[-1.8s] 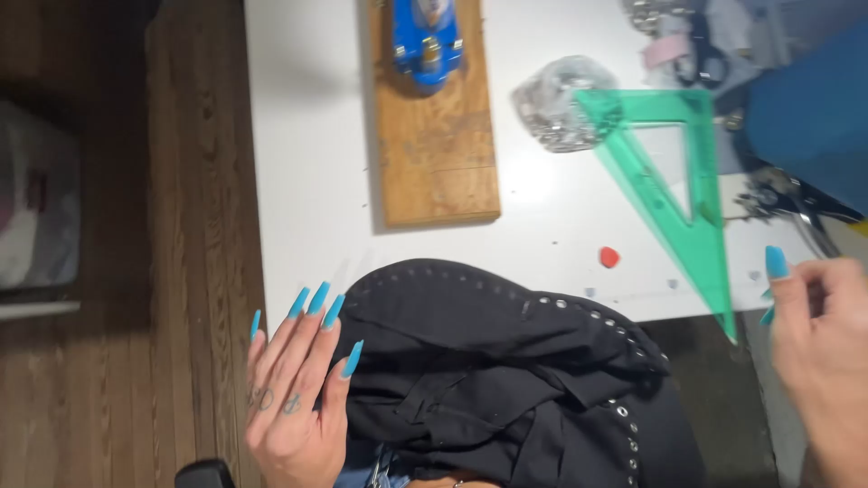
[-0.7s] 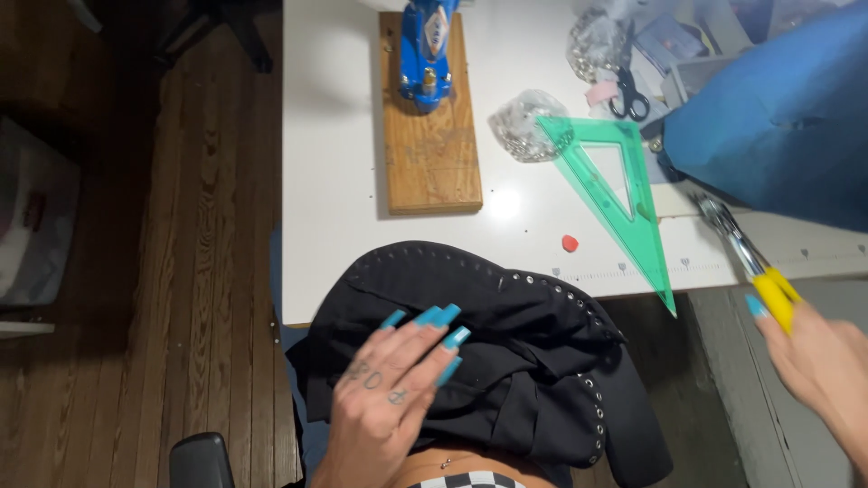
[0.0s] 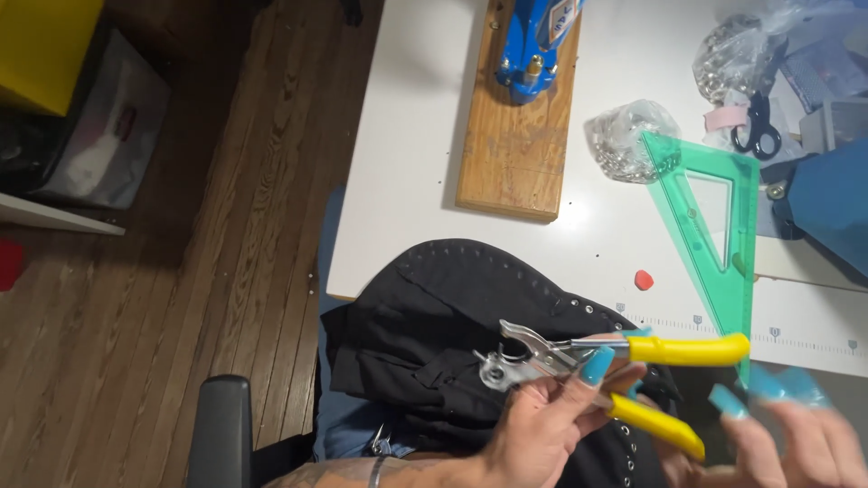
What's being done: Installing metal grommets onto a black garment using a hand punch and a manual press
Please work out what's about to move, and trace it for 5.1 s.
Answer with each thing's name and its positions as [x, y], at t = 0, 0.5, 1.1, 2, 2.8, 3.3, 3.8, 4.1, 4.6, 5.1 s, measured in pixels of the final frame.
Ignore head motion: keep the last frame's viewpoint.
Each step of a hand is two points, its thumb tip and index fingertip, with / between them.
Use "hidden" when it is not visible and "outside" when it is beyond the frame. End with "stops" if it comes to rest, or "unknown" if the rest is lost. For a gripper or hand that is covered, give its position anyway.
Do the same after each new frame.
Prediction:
yellow-handled rotary hole punch pliers: [576, 363] [698, 326] [613, 289] [617, 308] [619, 305] [612, 302] [606, 300] stops
black garment with grommets: [461, 352] [461, 352] [492, 345] [493, 337] [486, 333] [476, 334] [473, 334] stops
left hand: [602, 370]/[624, 342] [511, 299]/[547, 289] [479, 250]/[515, 258] [510, 258]/[515, 245] [503, 255]/[512, 241] [496, 256]/[506, 241] [496, 258]/[505, 241] [497, 259]/[504, 241] [497, 255]/[506, 239] [494, 252]/[502, 238]
right hand: [657, 429]/[729, 424] [746, 344]/[742, 280] [664, 300]/[644, 236] [675, 319]/[656, 268] [666, 292]/[671, 276] [668, 303]/[650, 261] [655, 310]/[649, 272] [652, 308]/[646, 269] [652, 311]/[645, 268] [645, 283]/[628, 263]

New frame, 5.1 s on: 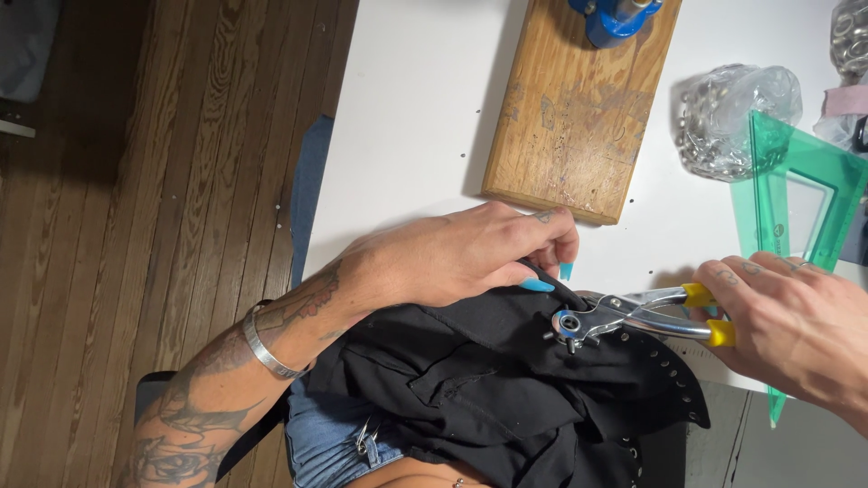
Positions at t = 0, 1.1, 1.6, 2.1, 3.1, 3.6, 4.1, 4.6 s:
yellow-handled rotary hole punch pliers: [642, 312] [664, 305] [638, 299] [634, 299] [630, 299] [630, 297] [644, 283] [658, 278]
black garment with grommets: [502, 384] [496, 385] [491, 381] stops
left hand: [541, 283]/[556, 266] [519, 268]/[534, 255] [519, 270]/[530, 256] [517, 268]/[530, 256] [514, 266]/[527, 253] [515, 265]/[527, 253] [505, 265]/[515, 248] [507, 271]/[521, 257]
right hand: [702, 308]/[682, 277] [723, 339]/[710, 265] [701, 331]/[690, 255] [697, 329]/[689, 260] [690, 323]/[685, 255] [688, 298]/[691, 269] [698, 284]/[692, 258] [694, 317]/[705, 234]

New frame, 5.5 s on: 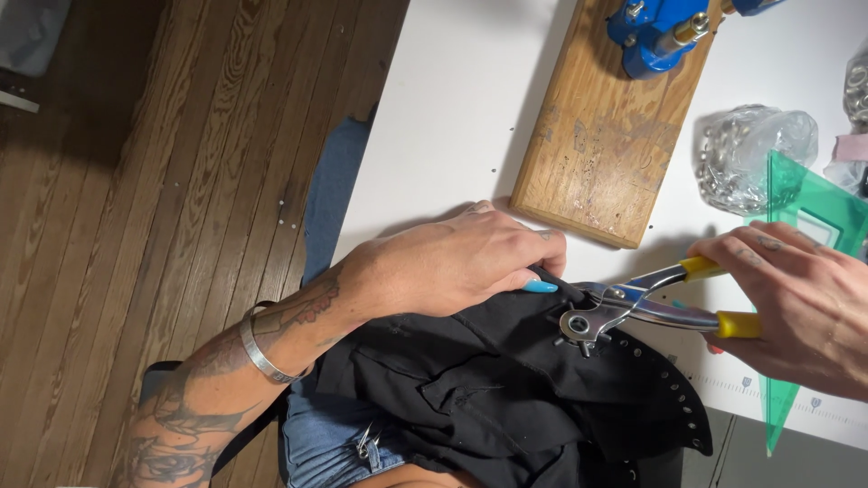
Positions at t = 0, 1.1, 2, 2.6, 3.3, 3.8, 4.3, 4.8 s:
yellow-handled rotary hole punch pliers: [648, 301] [645, 303] [676, 300] [648, 291] [641, 294] [641, 291] [640, 289] [650, 290]
left hand: [541, 285]/[549, 279] [534, 286]/[546, 275] [524, 280]/[537, 274] [530, 279]/[540, 274] [535, 272]/[542, 270] [535, 269]/[544, 266] [534, 270]/[540, 270] [502, 260]/[513, 261]
right hand: [708, 334]/[701, 254] [719, 324]/[709, 288] [705, 340]/[717, 248] [710, 300]/[695, 245] [700, 295]/[695, 253] [701, 290]/[697, 254] [708, 296]/[696, 257] [701, 292]/[711, 268]

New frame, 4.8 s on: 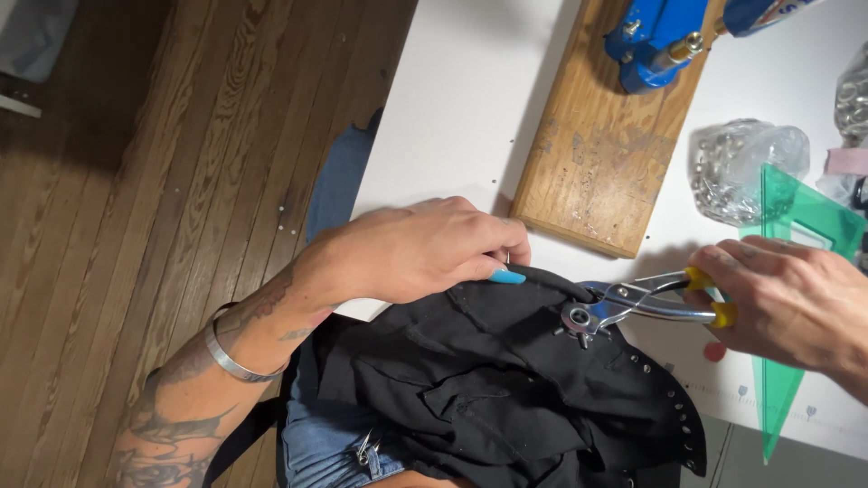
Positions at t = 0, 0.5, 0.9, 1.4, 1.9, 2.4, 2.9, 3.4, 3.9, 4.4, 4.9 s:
left hand: [503, 270]/[514, 271] [506, 275]/[518, 276] [503, 275]/[514, 276] [502, 275]/[512, 277] [532, 276]/[532, 278] [541, 275]/[540, 274] [537, 273]/[533, 271] [539, 273]/[534, 274] [530, 285]/[531, 272] [519, 281]/[519, 278] [519, 281]/[516, 281]
right hand: [699, 303]/[709, 279] [696, 336]/[704, 253] [691, 302]/[678, 251] [680, 291]/[677, 254] [679, 290]/[681, 254] [684, 303]/[680, 252] [679, 299]/[679, 257] [680, 304]/[682, 262] [698, 300]/[707, 278] [708, 338]/[699, 256] [707, 306]/[676, 253]

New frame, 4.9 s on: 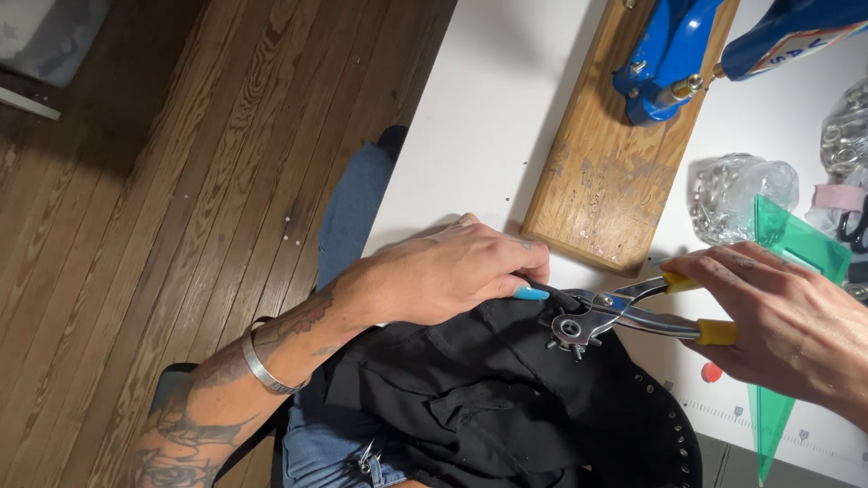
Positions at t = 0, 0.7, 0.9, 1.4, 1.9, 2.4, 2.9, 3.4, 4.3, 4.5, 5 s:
yellow-handled rotary hole punch pliers: [636, 309] [635, 306] [634, 307] [641, 305] [680, 299] [728, 301] [619, 278] [608, 279] [600, 302] stops
left hand: [531, 289]/[528, 288] [529, 286]/[530, 289] [528, 286]/[531, 288] [505, 301]/[509, 286] [500, 305]/[511, 289] [492, 299]/[472, 294] [488, 297]/[495, 285] [493, 297]/[510, 290] [501, 290]/[512, 293] stops
right hand: [703, 321]/[674, 269] [686, 308]/[683, 274] [685, 308]/[684, 276] [684, 302]/[690, 284] [745, 336]/[732, 261] [786, 321]/[790, 253] [661, 261]/[676, 200] [650, 276]/[660, 204] [676, 315]/[669, 249] [684, 322]/[667, 256] [682, 317]/[667, 266]

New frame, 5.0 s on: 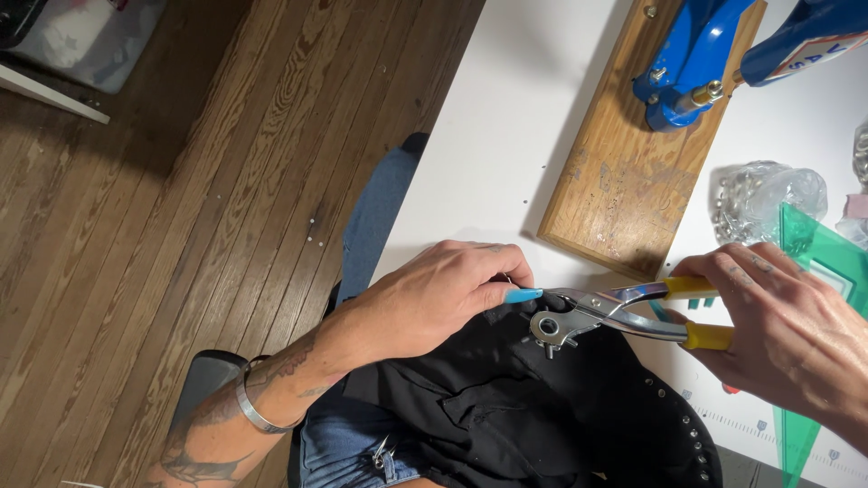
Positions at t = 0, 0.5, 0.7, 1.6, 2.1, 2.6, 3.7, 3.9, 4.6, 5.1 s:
yellow-handled rotary hole punch pliers: [620, 310] [633, 315] [638, 311] [644, 305] [636, 308] [615, 290] [623, 303] [624, 301] [634, 316] [640, 305]
black garment with grommets: [530, 399] [526, 405] [520, 400] [511, 407] [508, 400] [515, 403] [528, 408] [526, 407] [525, 413] [519, 411]
left hand: [507, 290]/[525, 290] [486, 317]/[495, 303] [486, 308]/[499, 296] [489, 301]/[514, 296] [483, 299]/[505, 291] [483, 305]/[512, 303] [503, 297]/[514, 294] [501, 296]/[514, 294] [480, 325]/[499, 316] [475, 317]/[498, 314]
right hand: [697, 326]/[683, 274] [687, 307]/[697, 286] [707, 306]/[700, 286] [693, 326]/[684, 250] [692, 326]/[682, 242] [701, 298]/[664, 218] [677, 326]/[667, 256] [691, 319]/[668, 260] [685, 290]/[690, 282] [715, 311]/[675, 248]

